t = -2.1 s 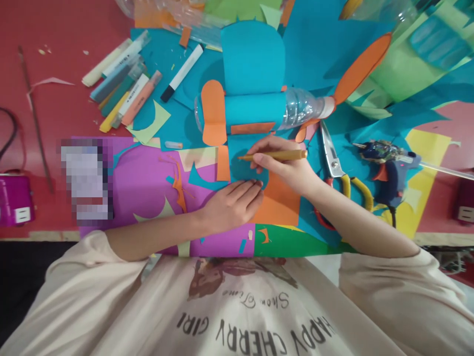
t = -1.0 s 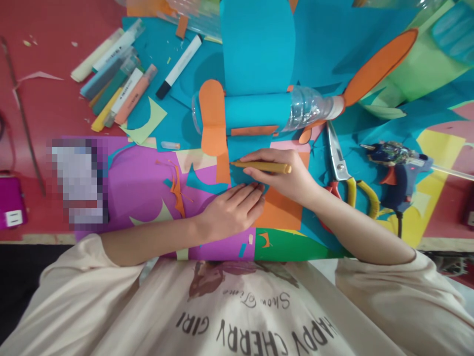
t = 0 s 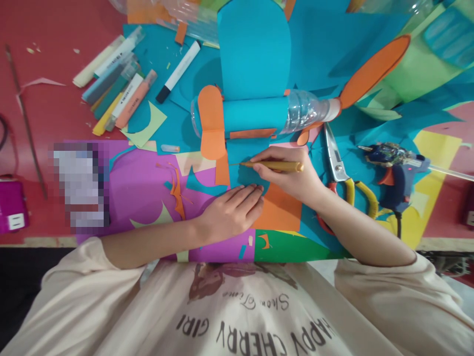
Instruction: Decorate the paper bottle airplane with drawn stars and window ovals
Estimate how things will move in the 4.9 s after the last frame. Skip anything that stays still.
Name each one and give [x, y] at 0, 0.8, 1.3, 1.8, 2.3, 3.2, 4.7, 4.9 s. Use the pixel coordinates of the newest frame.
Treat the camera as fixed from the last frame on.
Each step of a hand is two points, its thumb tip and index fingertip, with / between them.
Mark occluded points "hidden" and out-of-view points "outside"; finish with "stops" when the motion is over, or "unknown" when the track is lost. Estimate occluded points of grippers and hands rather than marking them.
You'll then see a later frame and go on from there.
yellow marker pen: [274, 165] [292, 161] [301, 157] [305, 154] [313, 168] [303, 174] [294, 188] [292, 191]
left hand: [254, 205]/[260, 200] [254, 206]/[260, 200] [254, 205]/[260, 200] [253, 204]/[260, 200] [245, 196]/[254, 197] [250, 209]/[253, 200] [238, 189]/[244, 154] [239, 190]/[244, 154]
right hand: [252, 164]/[249, 169] [270, 157]/[278, 169] [277, 152]/[288, 167] [280, 149]/[291, 165] [289, 162]/[278, 161] [280, 168]/[284, 173] [272, 181]/[276, 185] [269, 184]/[273, 188]

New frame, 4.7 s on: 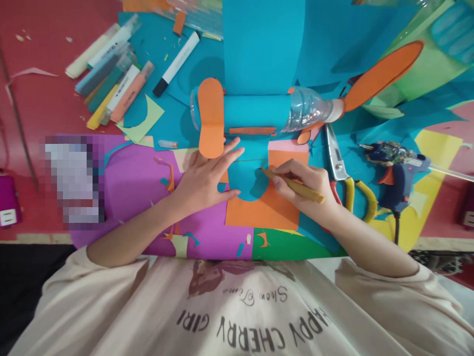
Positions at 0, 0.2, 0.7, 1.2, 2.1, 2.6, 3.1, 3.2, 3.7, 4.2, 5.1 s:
yellow marker pen: [294, 186] [292, 189] [281, 199] [274, 205] [269, 211] [285, 171] [277, 161] [277, 161] [276, 163] [275, 170] [272, 184]
left hand: [237, 187]/[243, 151] [237, 188]/[243, 151] [241, 190]/[242, 152] [241, 185]/[242, 156] [232, 180]/[242, 156] [240, 184]/[241, 138] stops
right hand: [271, 178]/[275, 183] [269, 182]/[272, 186] [261, 193]/[259, 195] [257, 201]/[255, 199] [253, 209]/[250, 205] [268, 178]/[257, 163] [265, 165]/[257, 151] [265, 165]/[257, 152] [263, 167]/[254, 154] [263, 171]/[253, 164] [258, 184]/[250, 182]

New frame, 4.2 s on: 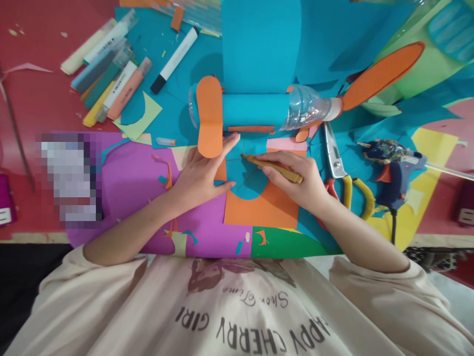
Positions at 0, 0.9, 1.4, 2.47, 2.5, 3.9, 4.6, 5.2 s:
yellow marker pen: [273, 168] [271, 182] [270, 190] [277, 160] [278, 160] [291, 171] [299, 178] [302, 180]
right hand: [261, 168]/[251, 162] [256, 182]/[249, 180] [256, 190]/[249, 192] [265, 164]/[257, 151] [265, 163]/[256, 151] [276, 168]/[268, 173] [288, 171]/[286, 186] [290, 175]/[290, 189]

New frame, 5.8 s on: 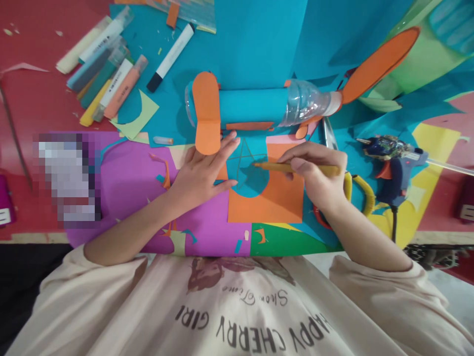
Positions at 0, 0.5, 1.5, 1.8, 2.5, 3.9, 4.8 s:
yellow marker pen: [298, 168] [261, 171] [272, 177] [281, 179] [302, 180] [285, 156] [283, 145]
right hand: [286, 160]/[277, 166] [250, 178]/[239, 166] [260, 177]/[252, 177] [267, 176]/[261, 184] [285, 174]/[290, 190] [272, 154]/[262, 151] [265, 142]/[260, 145]

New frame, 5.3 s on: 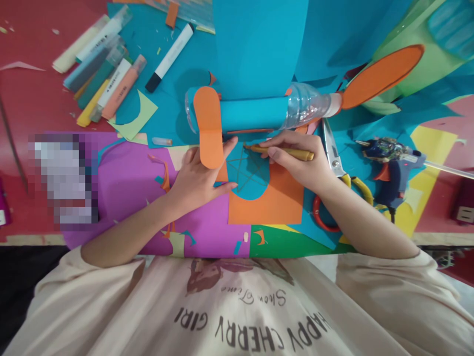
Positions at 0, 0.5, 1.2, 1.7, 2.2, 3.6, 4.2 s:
right hand: [262, 150]/[258, 153] [261, 158]/[257, 161] [265, 148]/[264, 149] [261, 154]/[258, 154] [258, 160]/[258, 162] [264, 150]/[265, 156] [261, 155]/[263, 160]

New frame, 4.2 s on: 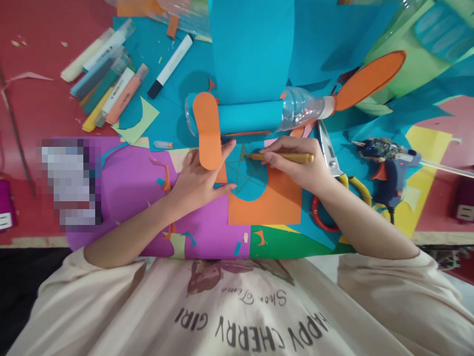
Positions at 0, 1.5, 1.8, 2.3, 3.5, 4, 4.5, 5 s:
yellow marker pen: [281, 157] [286, 153] [284, 154] [283, 157] [286, 155] [278, 159] [286, 156] [280, 170]
right hand: [259, 156]/[261, 161] [264, 148]/[270, 158] [262, 150]/[266, 158] [260, 154]/[267, 163] [263, 150]/[271, 161] [257, 159]/[258, 163] [268, 152]/[264, 155] [261, 173]/[256, 164]

